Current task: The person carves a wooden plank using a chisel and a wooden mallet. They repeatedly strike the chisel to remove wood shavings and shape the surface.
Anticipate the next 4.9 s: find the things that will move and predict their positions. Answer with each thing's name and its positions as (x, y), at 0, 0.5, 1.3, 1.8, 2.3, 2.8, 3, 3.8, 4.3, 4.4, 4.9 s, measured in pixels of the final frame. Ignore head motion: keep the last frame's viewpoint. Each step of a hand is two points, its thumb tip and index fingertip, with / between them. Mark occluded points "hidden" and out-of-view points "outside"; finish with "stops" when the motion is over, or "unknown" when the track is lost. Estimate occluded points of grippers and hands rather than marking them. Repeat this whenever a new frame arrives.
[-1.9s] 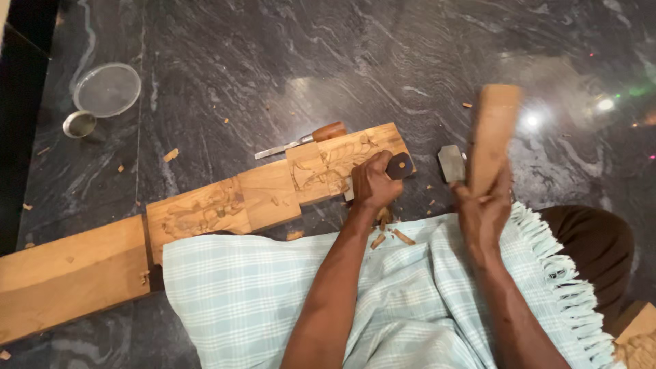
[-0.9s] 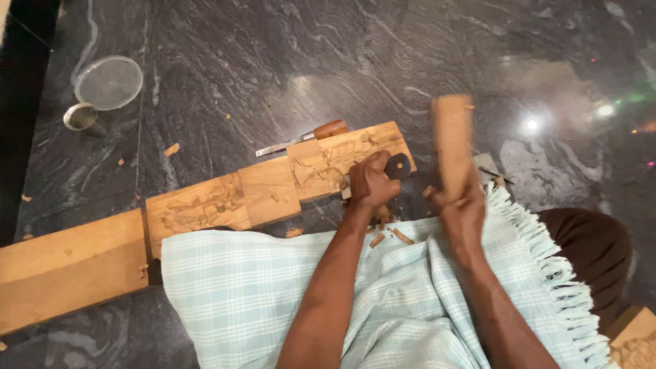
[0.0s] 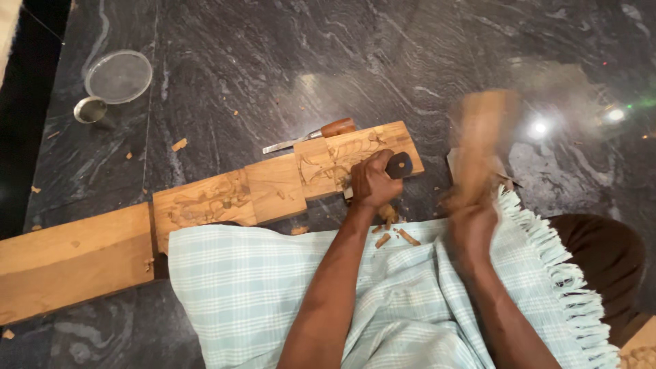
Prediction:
wooden block mallet: (480, 149) (443, 153) (458, 150) (436, 157) (453, 156) (447, 155) (448, 156) (440, 154) stops
wide flat metal chisel blade: (379, 176) (375, 174) (369, 174) (329, 150) (344, 147) (352, 153) (329, 142) (320, 135) (328, 136) (332, 139) (336, 140)
left hand: (398, 169)/(392, 158) (395, 165)/(389, 156) (388, 163)/(382, 158) (341, 144)/(339, 132) (364, 143)/(366, 135) (370, 161)/(367, 147) (359, 145)/(350, 130) (352, 144)/(343, 127) (361, 142)/(351, 127) (360, 143)/(349, 129) (363, 151)/(353, 134)
right hand: (440, 197)/(467, 161) (430, 198)/(460, 156) (444, 183)/(455, 168) (418, 201)/(450, 158) (426, 194)/(444, 168) (423, 192)/(440, 167) (424, 192)/(438, 169) (419, 191)/(434, 165) stops

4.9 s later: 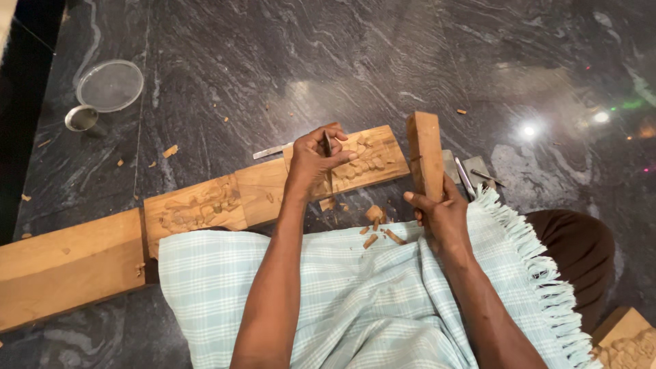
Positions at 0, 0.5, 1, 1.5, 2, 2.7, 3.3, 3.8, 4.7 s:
wooden block mallet: (426, 159) (484, 76) (372, 159) (517, 141) (521, 144) (460, 149) (440, 154) (492, 141) (502, 141)
wide flat metal chisel blade: (328, 147) (333, 164) (330, 172) (388, 169) (390, 176) (389, 174) (385, 171) (386, 174) (391, 176)
left hand: (354, 157)/(344, 141) (356, 176)/(349, 162) (346, 169)/(337, 157) (407, 165)/(400, 148) (416, 171)/(411, 160) (413, 164)/(409, 152) (413, 167)/(409, 153) (410, 170)/(406, 158) (417, 174)/(412, 158)
right hand: (407, 196)/(422, 171) (432, 148)/(479, 113) (394, 207)/(406, 157) (476, 184)/(492, 174) (480, 182)/(499, 171) (454, 200)/(486, 155) (442, 194)/(466, 150) (458, 190)/(481, 154) (465, 181)/(494, 151)

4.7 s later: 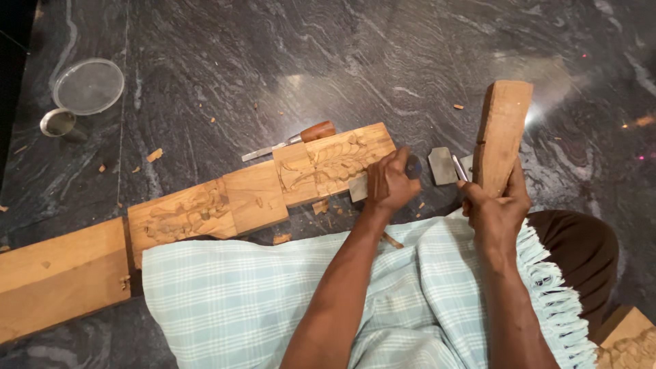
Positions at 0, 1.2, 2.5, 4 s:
wooden block mallet: (501, 141) (490, 146) (524, 142) (490, 148)
right hand: (463, 183)/(493, 152) (454, 194)/(485, 164) (472, 178)/(504, 159) (451, 186)/(484, 156)

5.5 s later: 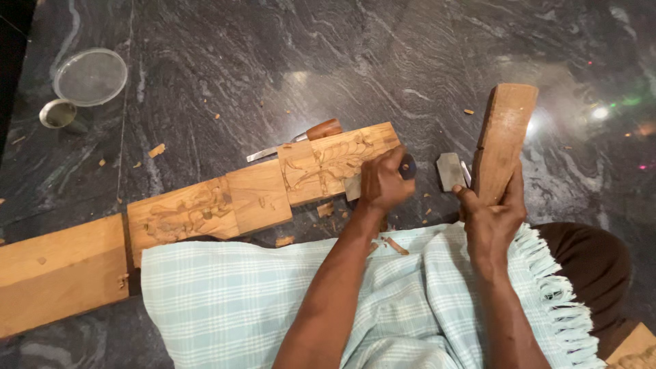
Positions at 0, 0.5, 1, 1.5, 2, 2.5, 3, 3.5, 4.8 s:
wooden block mallet: (502, 146) (498, 144) (440, 158) (477, 151) (500, 147) (503, 143) (482, 151) (432, 164) (419, 167)
wide flat metal chisel blade: (381, 178) (379, 176) (372, 177) (372, 176) (388, 181) (377, 175) (378, 178) (371, 176) (367, 177)
left hand: (409, 168)/(406, 157) (402, 166)/(401, 154) (401, 169)/(398, 156) (397, 168)/(393, 157) (426, 179)/(419, 168) (403, 166)/(400, 161) (405, 167)/(400, 163) (405, 170)/(396, 163) (394, 170)/(389, 163)
right hand: (460, 188)/(509, 151) (451, 190)/(472, 166) (429, 203)/(451, 164) (439, 196)/(474, 159) (455, 185)/(486, 159) (456, 186)/(498, 151) (460, 185)/(478, 165) (427, 207)/(452, 161) (425, 208)/(450, 166)

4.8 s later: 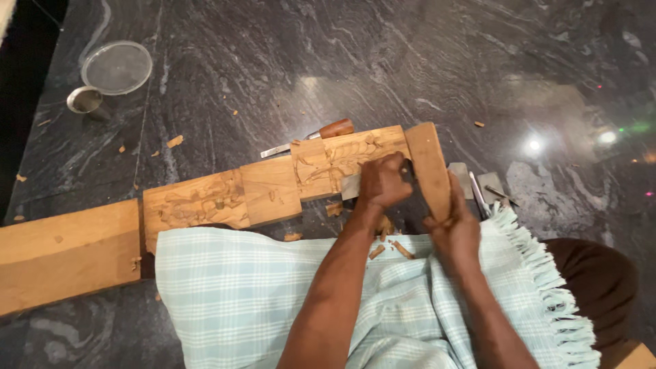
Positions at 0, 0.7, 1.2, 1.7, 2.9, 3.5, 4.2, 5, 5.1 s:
wooden block mallet: (430, 173) (427, 172) (474, 161) (427, 174) (435, 164) (459, 150) (462, 187) (373, 182) (375, 180)
wide flat metal chisel blade: (378, 179) (374, 176) (372, 178) (370, 177) (283, 177) (277, 166) (316, 193) (345, 197) (339, 192)
left hand: (405, 175)/(400, 167) (400, 168)/(395, 166) (397, 173)/(393, 167) (395, 170)/(390, 165) (315, 167)/(313, 154) (283, 150)/(283, 136) (315, 183)/(320, 187) (353, 188)/(344, 194) (349, 187)/(338, 192)
right hand: (433, 213)/(461, 174) (427, 212)/(446, 175) (438, 206)/(467, 172) (418, 211)/(445, 169) (416, 199)/(427, 192) (436, 192)/(445, 178) (441, 231)/(451, 212) (415, 219)/(424, 171) (413, 224)/(418, 179)

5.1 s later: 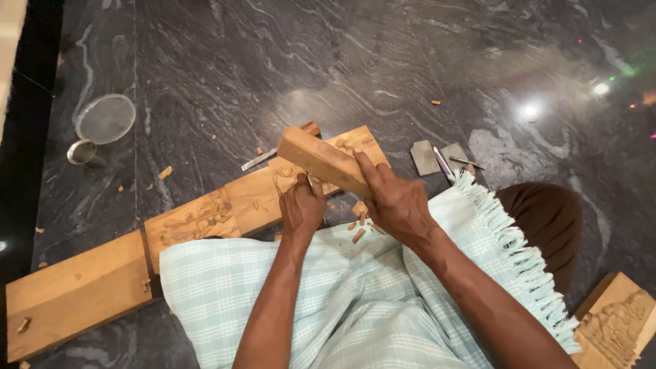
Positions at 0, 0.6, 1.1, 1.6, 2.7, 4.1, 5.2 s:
wooden block mallet: (325, 163) (434, 134) (481, 107) (514, 120) (489, 119) (432, 139) (424, 139)
wide flat metal chisel blade: (310, 183) (257, 188) (367, 167) (395, 164) (394, 159) (391, 161) (382, 160)
left hand: (316, 177)/(310, 184) (256, 174)/(258, 164) (380, 156)/(375, 144) (411, 162)/(415, 150) (413, 153)/(406, 148) (408, 153)/(403, 149) (401, 144)/(396, 143)
right hand: (368, 195)/(357, 154) (414, 164)/(423, 163) (455, 149)/(466, 147) (494, 152)/(495, 153) (461, 158)/(489, 130) (438, 174)/(455, 134) (434, 175)/(442, 138)

